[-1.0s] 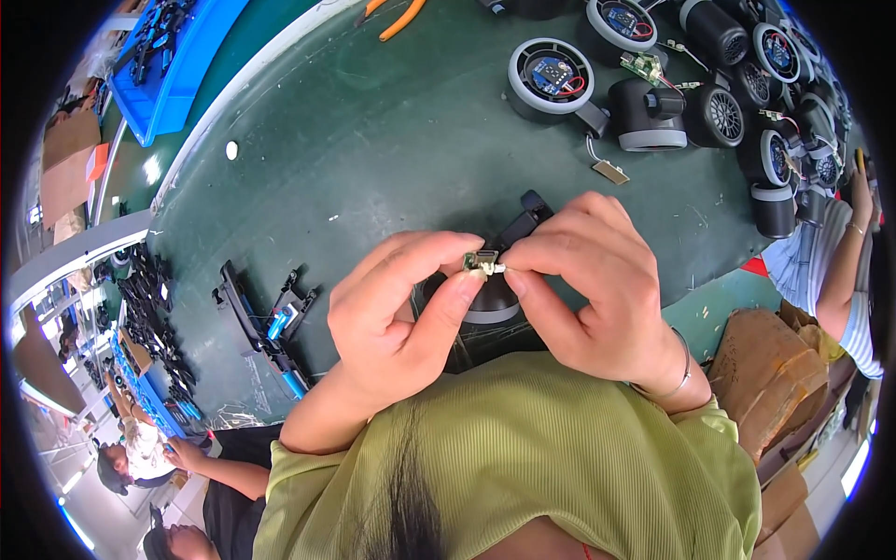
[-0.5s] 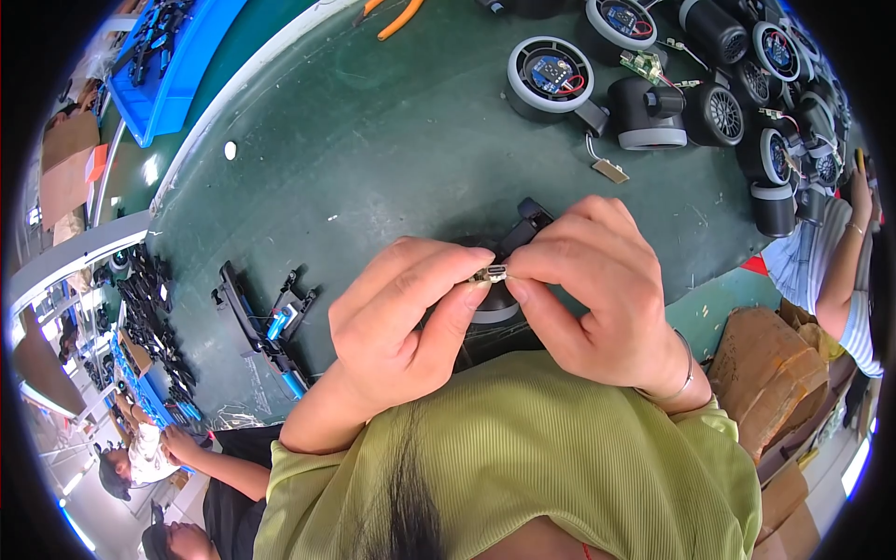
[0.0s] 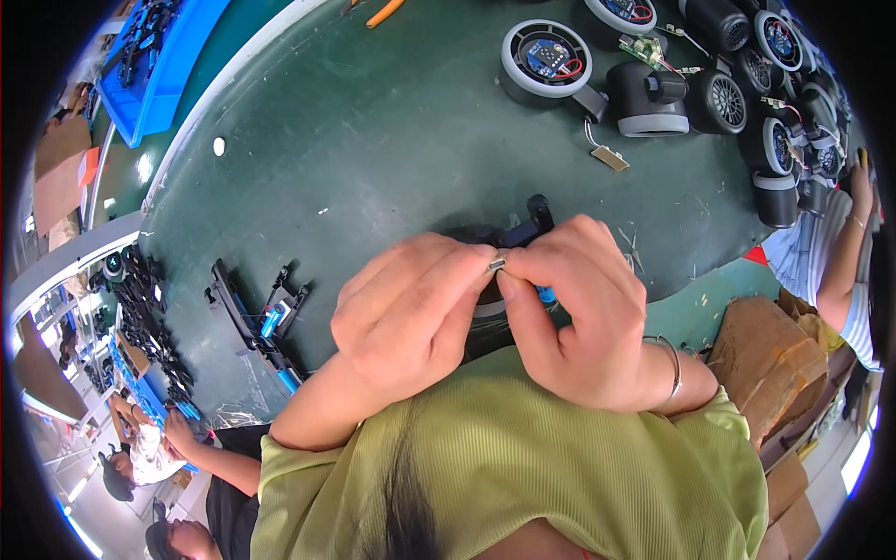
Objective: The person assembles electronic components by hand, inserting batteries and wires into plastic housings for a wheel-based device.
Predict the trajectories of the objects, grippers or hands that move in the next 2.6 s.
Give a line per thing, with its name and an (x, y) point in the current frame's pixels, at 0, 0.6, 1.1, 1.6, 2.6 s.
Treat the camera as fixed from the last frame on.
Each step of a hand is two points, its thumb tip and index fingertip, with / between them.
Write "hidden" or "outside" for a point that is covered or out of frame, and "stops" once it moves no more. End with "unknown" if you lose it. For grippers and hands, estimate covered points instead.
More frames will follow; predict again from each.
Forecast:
small circuit board with connector: (497, 262) (488, 268) (534, 183) hidden hidden
black round housing with grey rim: (487, 291) (487, 291) (526, 252) (285, 303) (464, 94)
left hand: (472, 265)/(484, 240) (471, 286)/(475, 255) (505, 311)/(518, 253) (251, 478)/(152, 302) (259, 308)/(229, 260)
right hand: (510, 274)/(510, 264) (518, 264)/(510, 260) (550, 191)/(545, 185) (342, 300)/(310, 253) (304, 299)/(299, 285)

